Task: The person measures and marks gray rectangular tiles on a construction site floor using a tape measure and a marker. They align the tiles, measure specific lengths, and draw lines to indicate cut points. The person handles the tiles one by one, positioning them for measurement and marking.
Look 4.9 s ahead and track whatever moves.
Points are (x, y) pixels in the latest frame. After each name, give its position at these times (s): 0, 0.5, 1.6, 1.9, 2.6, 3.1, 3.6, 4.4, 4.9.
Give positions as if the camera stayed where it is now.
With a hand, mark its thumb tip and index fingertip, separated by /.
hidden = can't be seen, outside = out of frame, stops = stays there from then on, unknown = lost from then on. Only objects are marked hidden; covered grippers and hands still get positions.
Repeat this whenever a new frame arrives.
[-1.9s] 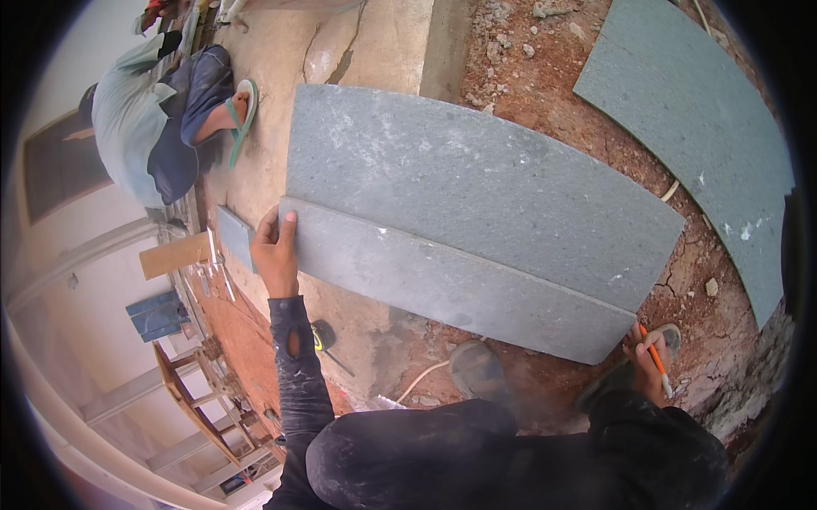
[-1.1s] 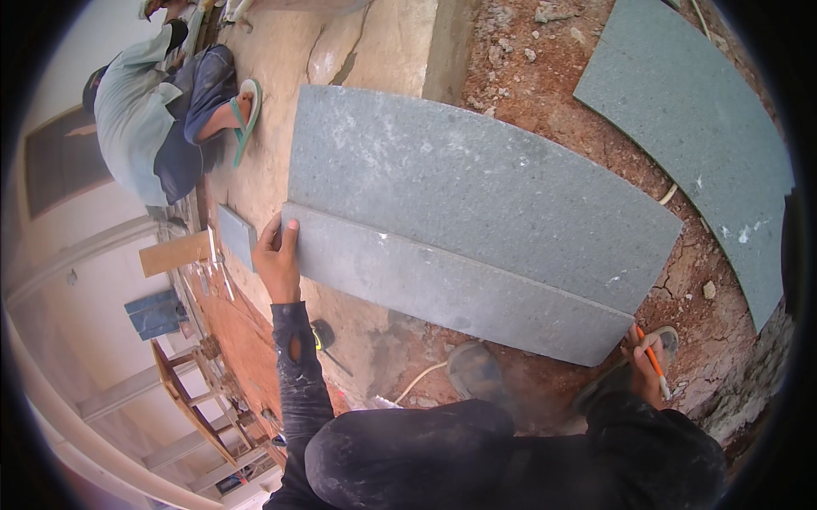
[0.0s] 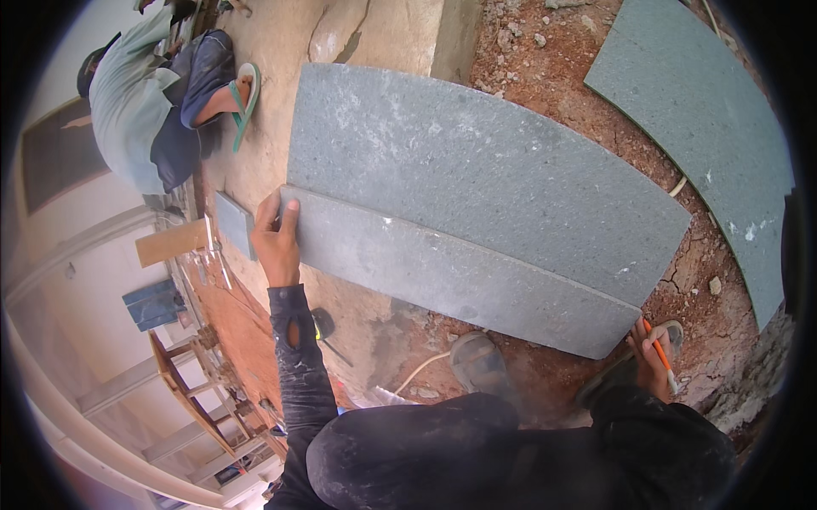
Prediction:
narrow gray tile strip: (457, 274) (456, 273) (494, 289) (492, 288) (494, 289) (494, 289) (449, 281) (450, 259) (448, 262)
orange marker with white cap: (661, 354) hidden (655, 355) (654, 356) (656, 357) (657, 354) (661, 360) (494, 75) (298, 135)
left hand: (295, 202)/(282, 190) (294, 202)/(282, 190) (276, 198)/(266, 189) (270, 202)/(265, 192) (273, 200)/(263, 191) (272, 199)/(261, 191) (270, 195)/(265, 189) (303, 189)/(302, 179) (300, 193)/(303, 185)

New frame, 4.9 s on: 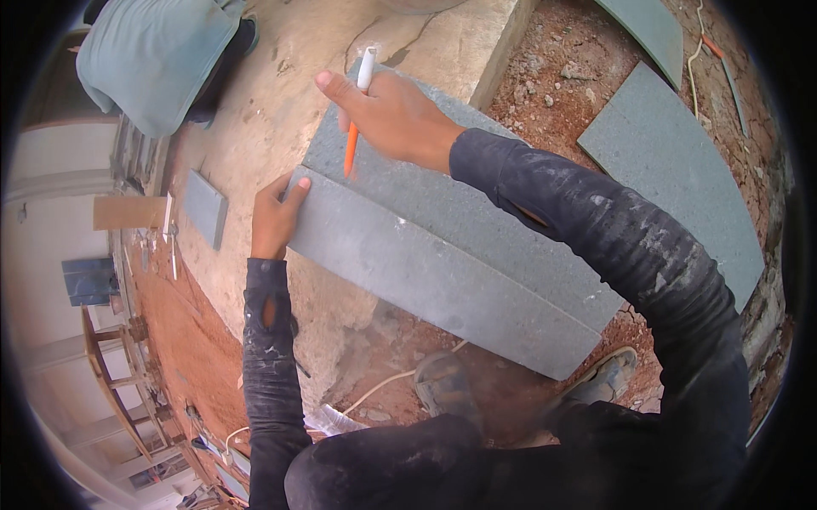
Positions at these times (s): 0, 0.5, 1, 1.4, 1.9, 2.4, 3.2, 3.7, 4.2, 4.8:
narrow gray tile strip: (434, 277) (430, 276) (430, 275) (424, 276) (429, 290) (416, 292) (421, 292) (422, 289) (425, 284) (448, 289)
orange marker with white cap: (357, 112) (324, 138) (334, 149) (411, 188) (532, 265) (602, 326) (625, 348) (608, 326) (663, 340) (605, 341)
left hand: (307, 179)/(305, 175) (305, 182)/(303, 177) (306, 181)/(304, 176) (302, 179)/(299, 177) (290, 179)/(285, 176) (272, 175)/(271, 174) (272, 173)/(271, 171) (275, 174)/(274, 170) (281, 176)/(274, 174) (299, 193)/(284, 189)
right hand: (318, 97)/(358, 136) (318, 142)/(322, 147) (329, 151)/(329, 158) (405, 194)/(403, 199) (526, 270)/(516, 267) (600, 329)/(591, 324) (621, 347)/(620, 342) (605, 330)/(606, 329) (651, 341)/(655, 350) (596, 345)/(594, 364)

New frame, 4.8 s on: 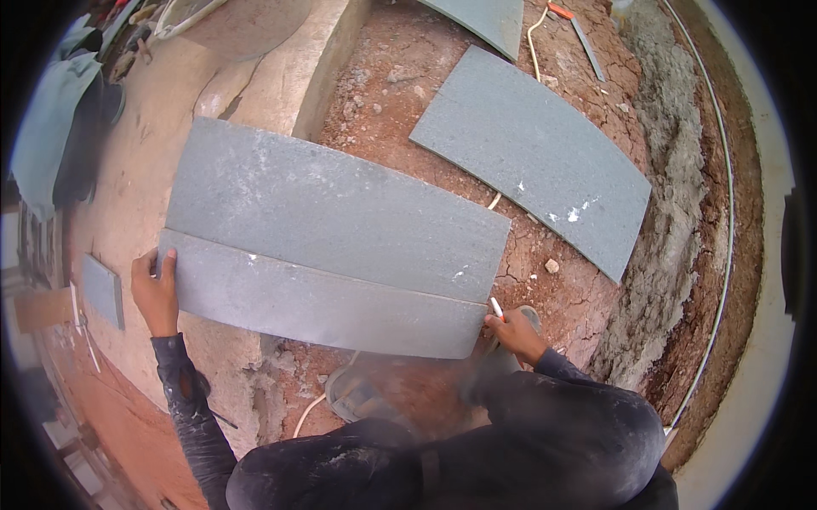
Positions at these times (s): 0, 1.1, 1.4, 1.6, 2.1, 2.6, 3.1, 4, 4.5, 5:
narrow gray tile strip: (319, 307) (333, 315) (281, 345) (254, 396) (283, 468) (326, 464) (314, 454) (125, 495) (128, 457) (168, 440)
orange marker with white cap: (498, 311) (494, 297) (522, 274) (535, 249) (337, 257) (303, 352) (259, 372) (71, 303) (139, 215) (303, 88)
left hand: (172, 251)/(160, 251) (180, 274)/(164, 272) (171, 317)/(171, 326) (190, 384)/(196, 384) (303, 473)/(316, 471) (371, 501)/(390, 496) (397, 507)/(412, 496) outside (183, 484)/(180, 481) (225, 460)/(232, 453)
right hand: (490, 318)/(496, 335) (486, 301)/(486, 308) (507, 285)/(511, 297) (515, 262)/(522, 270) (341, 287)/(365, 258) (314, 371)/(315, 353) (267, 387)/(265, 367) (37, 270)/(67, 281) (106, 190)/(142, 197) (285, 43)/(288, 78)

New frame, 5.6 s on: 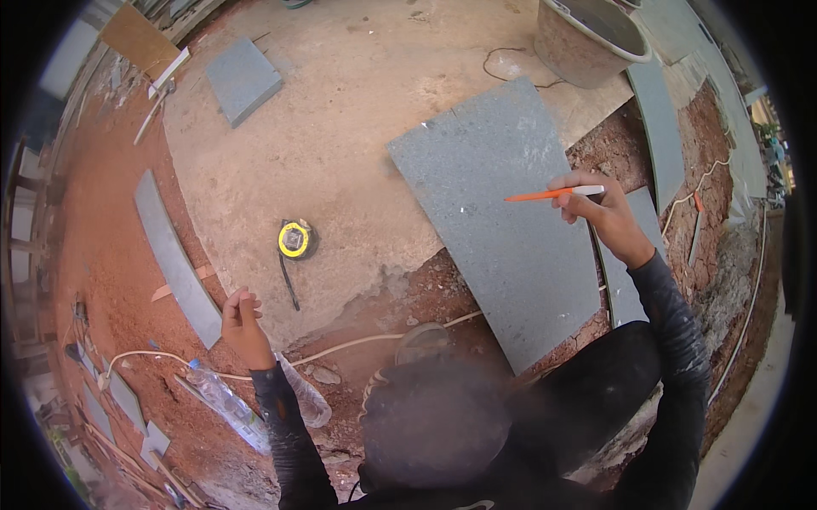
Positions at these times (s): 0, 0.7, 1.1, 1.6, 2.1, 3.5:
orange marker with white cap: (555, 194) (462, 259) (324, 228) (332, 240) stops
large gray tile with white splotches: (632, 261) (632, 261) (632, 261) (631, 279) (615, 282) (761, 245)
left hand: (246, 298)/(248, 291) (443, 273)/(445, 261) (309, 243)/(307, 230) (379, 195)/(376, 182) (586, 192)/(575, 183) (693, 478)/(678, 478)
right hand: (568, 198)/(554, 192) (539, 271)/(528, 242) (682, 218)/(680, 203) (625, 364)/(627, 375) (638, 375)/(623, 383) (766, 274)/(753, 281)

